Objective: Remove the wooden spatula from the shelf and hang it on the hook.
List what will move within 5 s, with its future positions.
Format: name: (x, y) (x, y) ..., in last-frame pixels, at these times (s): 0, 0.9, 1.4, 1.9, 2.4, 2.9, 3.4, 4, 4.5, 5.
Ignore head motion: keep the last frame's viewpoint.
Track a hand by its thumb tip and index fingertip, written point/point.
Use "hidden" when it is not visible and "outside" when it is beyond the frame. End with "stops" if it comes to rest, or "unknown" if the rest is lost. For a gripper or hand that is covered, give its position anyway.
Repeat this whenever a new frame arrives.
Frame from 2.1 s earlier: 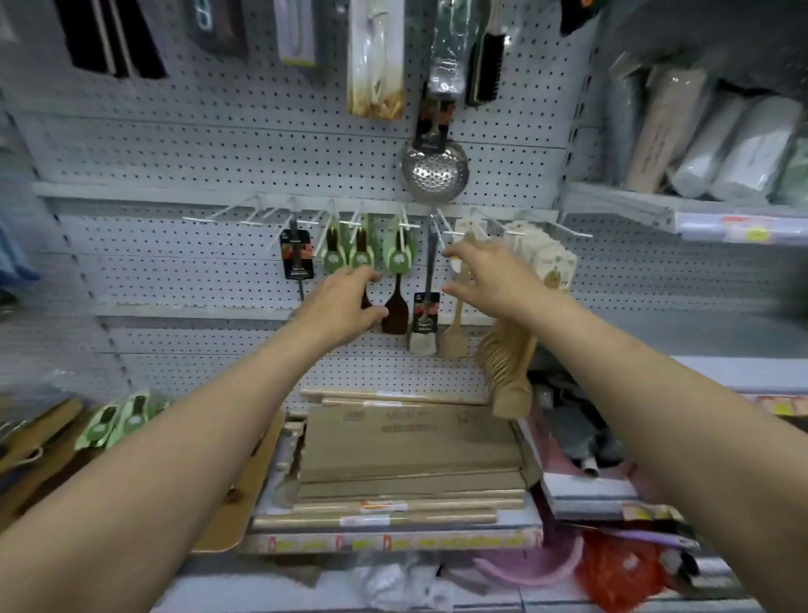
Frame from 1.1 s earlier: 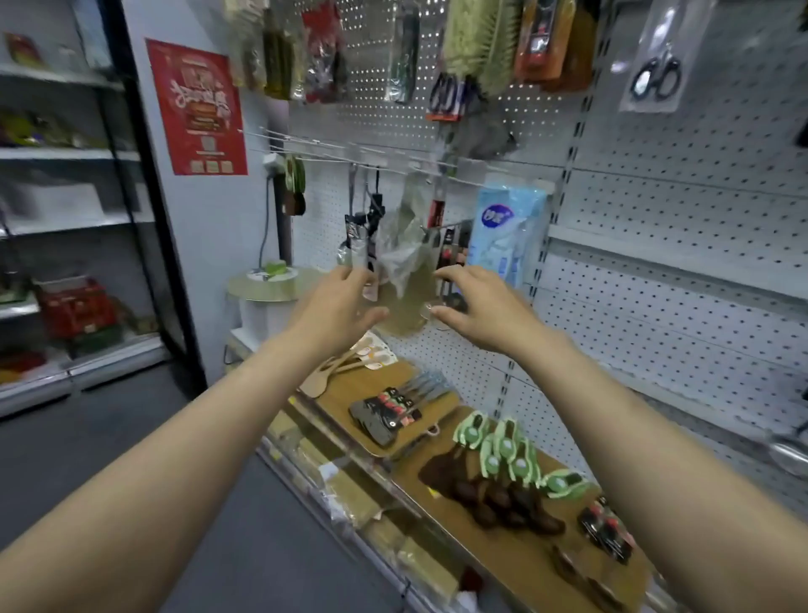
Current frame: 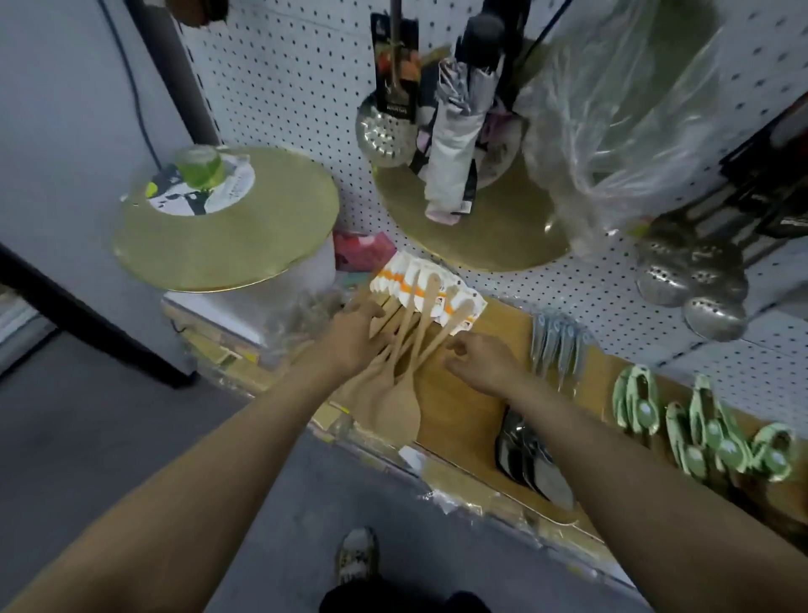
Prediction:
wooden spatula with white and orange card: (414, 354) (428, 352) (442, 371) (502, 416) outside hidden hidden hidden hidden outside
wooden spatula with white and orange card: (396, 348) (398, 344) (394, 342) (438, 389) outside outside outside outside outside outside
left hand: (390, 333)/(380, 313) (405, 341)/(397, 334) (403, 339)/(397, 340) (449, 396)/(435, 388) outside outside outside outside outside outside
right hand: (441, 357)/(445, 350) (424, 341)/(432, 341) (434, 361)/(445, 360) (497, 399)/(503, 405) outside unknown

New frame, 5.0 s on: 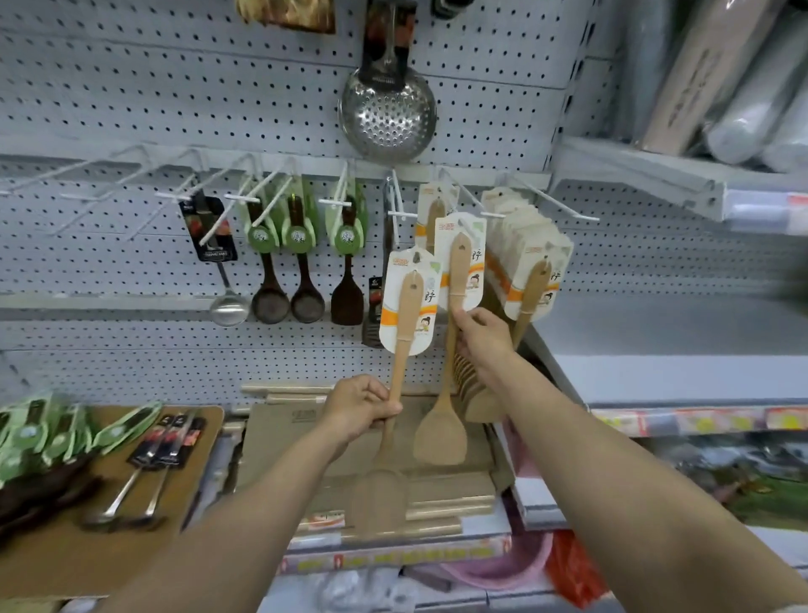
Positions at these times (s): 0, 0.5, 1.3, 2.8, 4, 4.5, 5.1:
wooden spatula with white and orange card: (451, 341) (436, 297) (444, 260) hidden hidden hidden hidden
wooden spatula with white and orange card: (396, 389) (388, 355) (406, 374) (433, 302) (428, 293) (428, 293) hidden
left hand: (398, 411)/(386, 401) (391, 376)/(379, 368) (409, 402)/(396, 394) (432, 328)/(425, 320) (317, 354)/(301, 298) outside outside
right hand: (454, 307)/(458, 326) (438, 275)/(436, 286) (449, 279)/(439, 286) (462, 231)/(461, 236) (404, 308)/(406, 266) (5, 424)/(31, 332) outside

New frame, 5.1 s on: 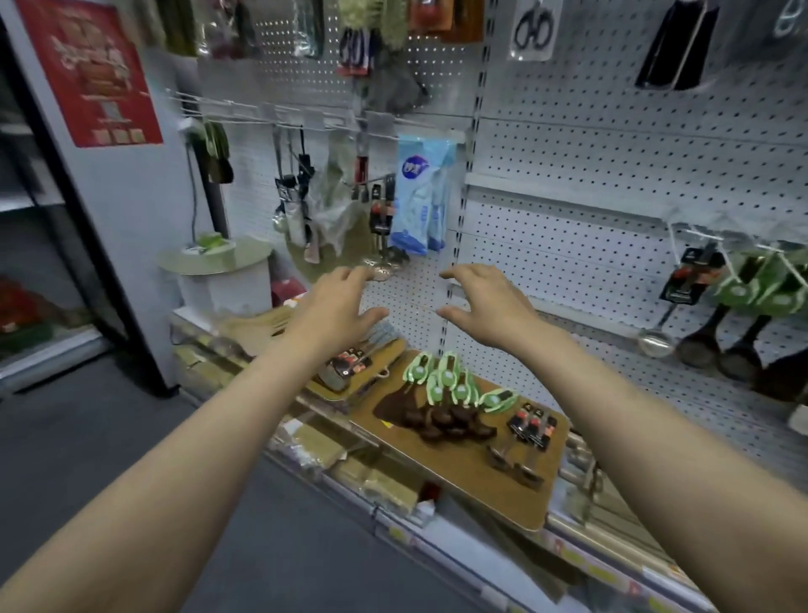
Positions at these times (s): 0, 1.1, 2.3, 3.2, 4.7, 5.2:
wooden spatula with white and orange card: (288, 331) (288, 331) (301, 335) (328, 353) outside outside
wooden spatula with white and orange card: hidden (263, 288) (291, 326) (310, 345) outside outside
left hand: (389, 308)/(373, 272) (268, 285)/(265, 279) (294, 322)/(292, 322) (307, 352)/(300, 348) outside outside
right hand: (437, 307)/(443, 271) (292, 293)/(301, 289) (304, 326)/(309, 329) (334, 344)/(336, 345) outside outside

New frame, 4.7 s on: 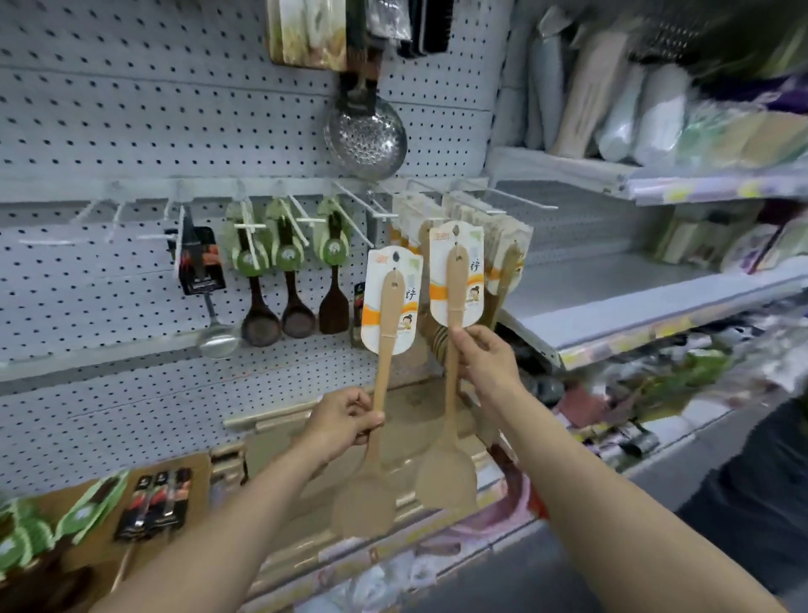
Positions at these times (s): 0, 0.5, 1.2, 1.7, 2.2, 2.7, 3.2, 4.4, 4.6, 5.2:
wooden spatula with white and orange card: (452, 367) (482, 345) (448, 305) (440, 296) (458, 273) hidden hidden hidden hidden hidden
wooden spatula with white and orange card: (381, 392) (428, 377) (423, 355) (426, 353) (466, 341) (468, 340) (446, 306) (434, 293) (441, 283) (441, 283)
left hand: (379, 417)/(370, 416) (427, 399)/(420, 400) (422, 377)/(416, 377) (425, 376)/(420, 377) (456, 369)/(452, 366) (463, 360)/(459, 360) (445, 332)/(438, 334) (432, 325)/(422, 316) (417, 330)/(403, 309) (212, 407)/(149, 361)
right hand: (453, 325)/(449, 342) (476, 312)/(473, 327) (443, 286)/(443, 295) (451, 284)/(447, 291) (476, 252)/(472, 262) (465, 258)/(467, 259) (445, 242)/(443, 238) (441, 260)/(441, 266) (435, 292)/(434, 285) (265, 368)/(244, 312)

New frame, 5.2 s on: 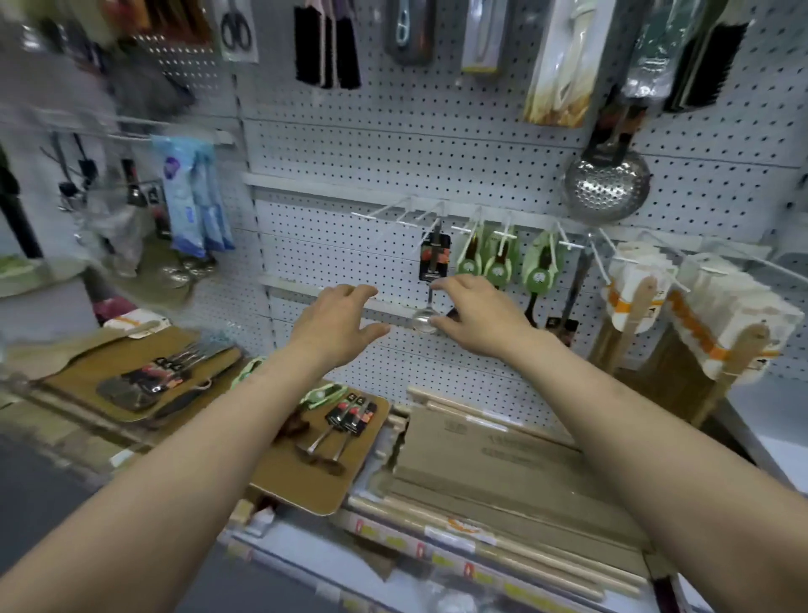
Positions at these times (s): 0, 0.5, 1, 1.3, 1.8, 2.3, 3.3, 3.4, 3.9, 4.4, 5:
wooden spatula with white and orange card: (91, 341) (91, 341) (91, 341) (91, 341) (91, 341) (91, 341) (90, 354) (88, 355) (86, 387) (188, 397) (483, 408)
wooden spatula with white and orange card: hidden hidden hidden hidden (85, 343) (85, 343) (93, 340) (88, 345) (68, 369) (171, 363) (416, 375)
left hand: (390, 323)/(374, 287) (66, 294)/(63, 258) outside outside outside/(4, 276) (64, 326)/(70, 326) (94, 340)/(94, 340) (92, 341)/(94, 342) (78, 368)/(70, 368) (178, 372)/(174, 365) (417, 389)/(410, 383)
right hand: (427, 316)/(432, 280) (104, 276)/(124, 238) outside outside (32, 291)/(54, 288) (93, 332)/(96, 341) (99, 343)/(98, 345) (97, 344)/(95, 345) (104, 370)/(91, 375) (206, 384)/(191, 388) (505, 380)/(502, 393)

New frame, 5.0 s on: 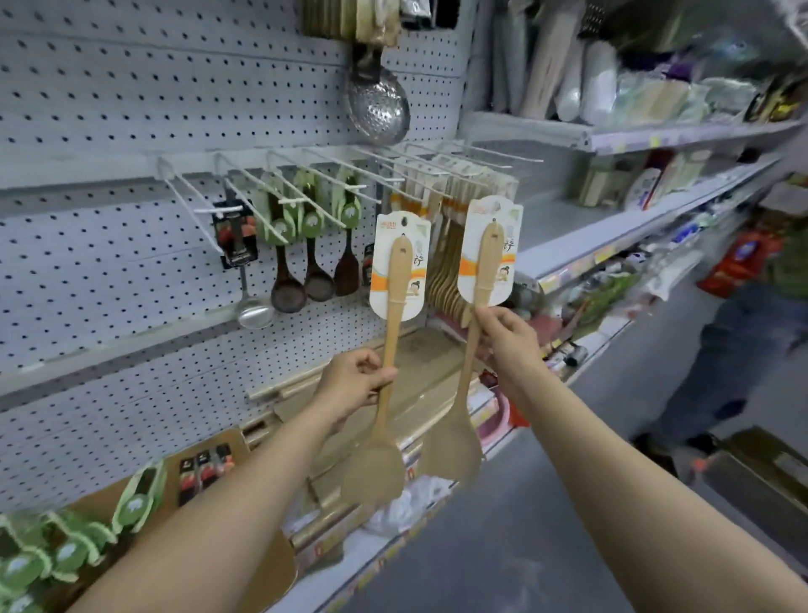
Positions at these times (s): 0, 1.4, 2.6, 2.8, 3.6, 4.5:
wooden spatula with white and orange card: (472, 341) (462, 257) (467, 235) hidden hidden hidden
wooden spatula with white and orange card: (389, 360) (458, 290) (474, 261) (464, 258) (453, 246) hidden
left hand: (395, 372)/(385, 372) (460, 300)/(461, 299) (470, 279)/(468, 281) (465, 273)/(461, 276) (449, 275)/(432, 268) outside
right hand: (478, 308)/(471, 321) (456, 240)/(457, 248) (469, 196)/(469, 197) (461, 209)/(457, 201) (460, 230)/(462, 221) outside

